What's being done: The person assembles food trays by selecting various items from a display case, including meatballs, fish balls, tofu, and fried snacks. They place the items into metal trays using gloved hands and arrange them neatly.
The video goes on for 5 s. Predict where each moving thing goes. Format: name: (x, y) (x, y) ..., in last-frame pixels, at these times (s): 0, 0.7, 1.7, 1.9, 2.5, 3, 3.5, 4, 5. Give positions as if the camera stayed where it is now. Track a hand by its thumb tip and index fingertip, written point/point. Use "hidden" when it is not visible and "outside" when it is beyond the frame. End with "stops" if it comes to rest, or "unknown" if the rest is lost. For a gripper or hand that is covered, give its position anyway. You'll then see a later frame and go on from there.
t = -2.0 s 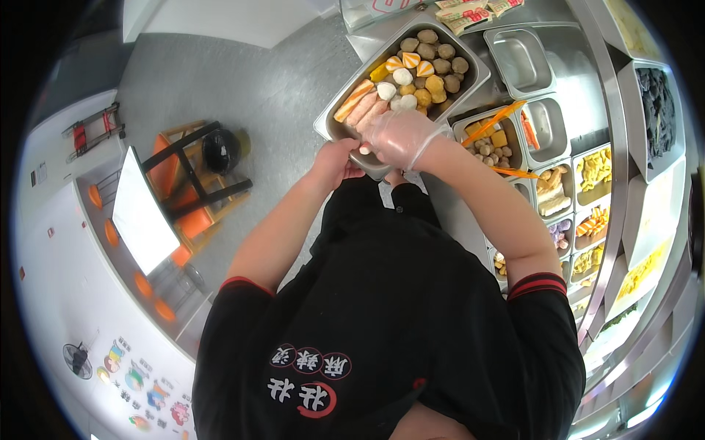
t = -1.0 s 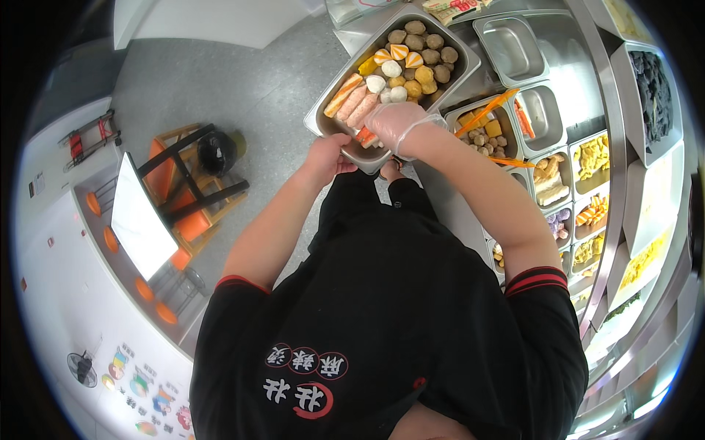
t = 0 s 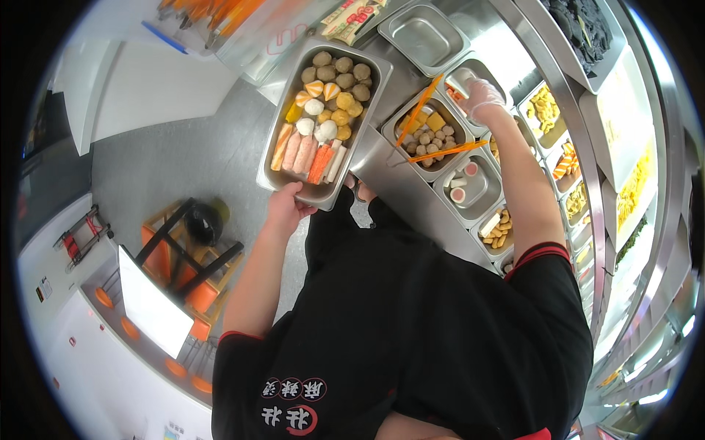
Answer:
bunch of red and white crab sticks: (457, 92) (455, 83) (323, 133) (323, 134) (348, 129) (377, 125) (363, 128) (379, 117) (434, 118)
left hand: (298, 183)/(306, 182) (300, 183)/(308, 184) (302, 181)/(310, 182) (302, 181)/(310, 181) (301, 180)/(308, 180) (291, 164)/(297, 168) (285, 170)/(288, 176) (283, 182)/(282, 183) (280, 243)/(271, 240)
right hand: (468, 99)/(468, 88) (455, 91)/(447, 76) (316, 134)/(302, 124) (313, 141)/(305, 131) (339, 134)/(322, 118) (363, 128)/(357, 111) (363, 117)/(344, 108) (366, 114)/(366, 102) (443, 101)/(426, 89)

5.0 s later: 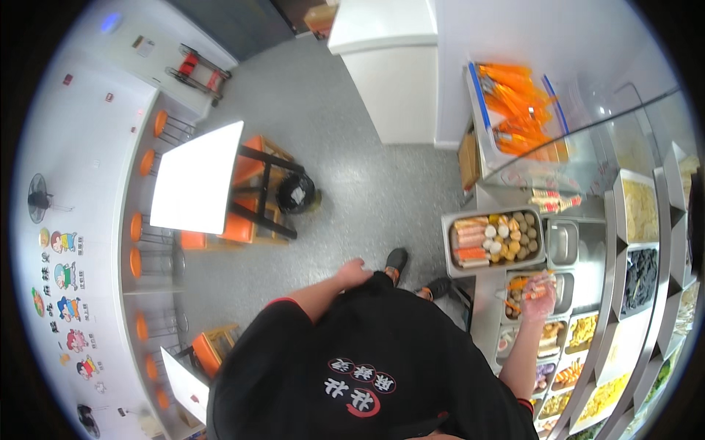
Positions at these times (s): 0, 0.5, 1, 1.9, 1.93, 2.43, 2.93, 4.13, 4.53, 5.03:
long steel tray of assorted balls and sticks: (493, 240) (493, 240) (493, 240) (493, 240) (493, 240) (493, 240) (493, 240) (502, 241) (543, 251) (551, 244)
bunch of red and white crab sticks: (536, 289) (500, 282) (334, 213) hidden hidden hidden hidden hidden hidden hidden
small square steel pan: (563, 243) (563, 243) (563, 243) (563, 243) (563, 243) (563, 243) (563, 243) (585, 261) (547, 361) (463, 405)
left hand: (370, 272)/(361, 263) (335, 241)/(332, 236) (266, 292)/(267, 296) (248, 310)/(252, 315) (248, 308)/(252, 313) (266, 255)/(267, 251) (359, 314)/(355, 310) (441, 236)/(437, 241) (497, 247)/(494, 249) (517, 241)/(515, 240)
right hand: (549, 284)/(546, 272) (507, 272)/(508, 261) (328, 206)/(330, 206) (273, 190)/(281, 194) (276, 192)/(282, 195) (290, 196)/(292, 199) (372, 261)/(409, 251) (569, 275)/(568, 276) (520, 356)/(517, 362) (438, 387)/(435, 392)

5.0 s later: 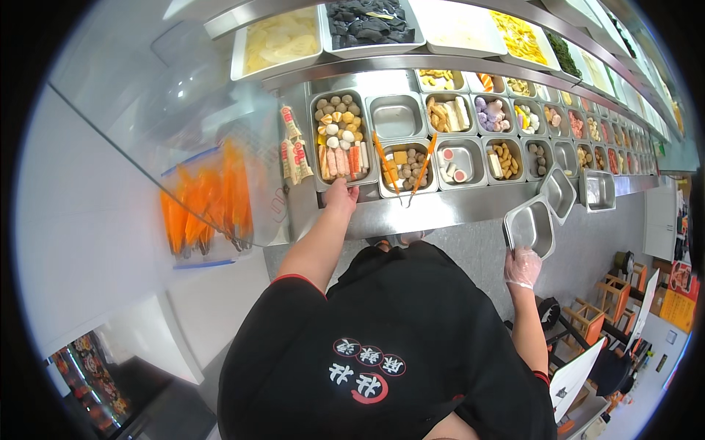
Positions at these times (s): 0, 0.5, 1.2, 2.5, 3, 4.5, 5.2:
small square steel pan: (530, 229) (531, 222) (522, 239) (606, 227) (584, 198) (566, 179) hidden
orange plastic tongs: (405, 172) (405, 172) (405, 172) (405, 172) (405, 172) (407, 163) (363, 235)
left hand: (343, 178)/(344, 177) (359, 186)/(354, 187) (352, 201)/(345, 203) (448, 219)/(448, 211) (498, 219)/(496, 213) (406, 193)/(400, 193) (381, 275)/(377, 273)
right hand: (510, 252)/(516, 255) (511, 245)/(517, 250) (502, 264)/(508, 270) (589, 250)/(592, 246) (579, 225)/(579, 221) (556, 202)/(550, 177) (395, 97)/(393, 95)

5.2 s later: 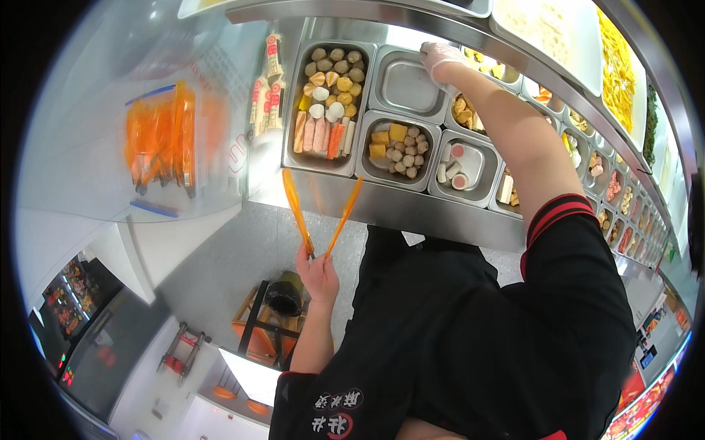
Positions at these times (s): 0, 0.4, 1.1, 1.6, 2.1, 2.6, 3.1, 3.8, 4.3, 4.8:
small square steel pan: (410, 85) (427, 64) (568, 263) (564, 251) (555, 240) (570, 259) stops
orange plastic tongs: (319, 214) (321, 187) (324, 170) (325, 172) (326, 182) (323, 168) (309, 174) (323, 183) stops
steel pan of meatballs and tofu: (398, 150) (398, 150) (398, 150) (398, 150) (398, 150) (398, 150) (397, 150) (428, 155) (478, 204) (506, 231)
yellow tofu squares: (384, 140) (384, 140) (384, 140) (384, 140) (384, 140) (384, 140) (384, 140) (384, 140) (478, 188) (531, 217)
left hand: (329, 257)/(325, 254) (319, 224)/(316, 220) (317, 208)/(305, 211) (309, 212)/(288, 203) (314, 230)/(291, 219) (318, 200)/(310, 198) (310, 210)/(297, 198) (396, 203)/(390, 184) (467, 237)/(473, 206) (488, 258)/(498, 230)
right hand: (424, 56)/(423, 52) (463, 63)/(468, 62) (563, 286)/(560, 285) (585, 263)/(587, 258) (580, 245)/(584, 237) (578, 234)/(598, 223) (433, 134)/(427, 123) (458, 134)/(457, 126) (499, 202)/(512, 191) (522, 228)/(531, 216)

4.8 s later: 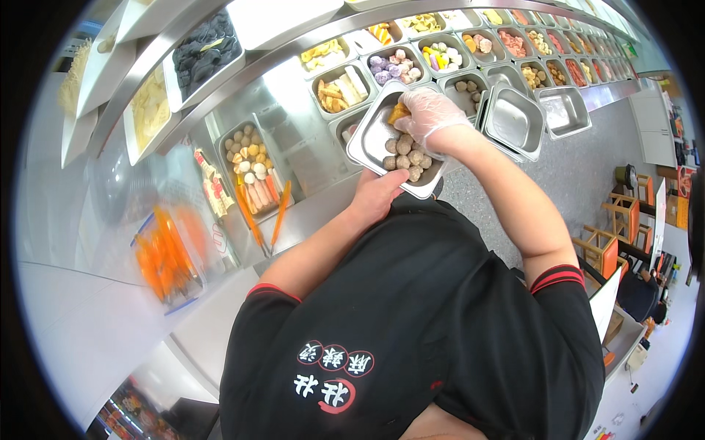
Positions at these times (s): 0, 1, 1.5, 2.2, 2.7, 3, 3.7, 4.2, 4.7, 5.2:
steel pan of meatballs and tofu: (399, 141) (389, 143) (384, 139) (417, 132) (436, 135) (443, 114) (541, 86) (558, 96) (560, 101) (572, 104)
yellow tofu squares: (399, 112) (387, 127) (390, 121) (430, 122) stops
left hand: (407, 171)/(402, 148) (393, 169)/(391, 151) (390, 168)/(386, 148) (366, 157)/(384, 132) (410, 119)/(423, 119) (420, 115)/(422, 105) (533, 111)/(510, 79) (545, 120)/(529, 76) (554, 124)/(546, 78) (572, 153)/(582, 94)
right hand: (401, 125)/(405, 113) (401, 129)/(394, 124) (406, 116)/(393, 107) (451, 129)/(455, 127) (458, 93)/(469, 79) (429, 106)/(461, 94) (538, 78)/(527, 72) (559, 86)/(536, 74) (568, 89)/(544, 75) (588, 106)/(571, 83)

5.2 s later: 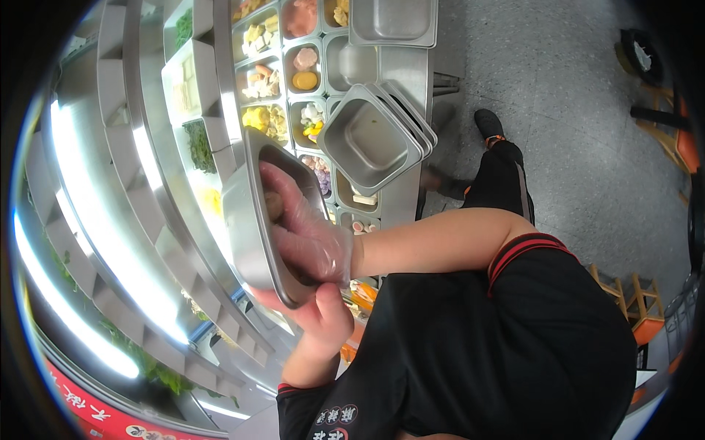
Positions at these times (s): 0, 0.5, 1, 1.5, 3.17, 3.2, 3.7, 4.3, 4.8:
steel pan of meatballs and tofu: (274, 216) (293, 175) (341, 220) (331, 270) (338, 266) (338, 265) (333, 265) stops
left hand: (326, 277)/(246, 252) (331, 223)/(279, 202) (335, 255)/(339, 226) (333, 289)/(330, 262) (353, 284)/(351, 265) (353, 284)/(351, 264) (349, 283)/(346, 265) (344, 285)/(341, 262) (343, 285)/(339, 266)
right hand: (255, 239)/(256, 160) (280, 173)/(285, 135) (312, 233)/(316, 193) (312, 261)/(315, 245) (336, 276)/(322, 261) (335, 276)/(321, 262) (330, 270)/(319, 264) (319, 266)/(315, 262) (329, 283)/(322, 278)

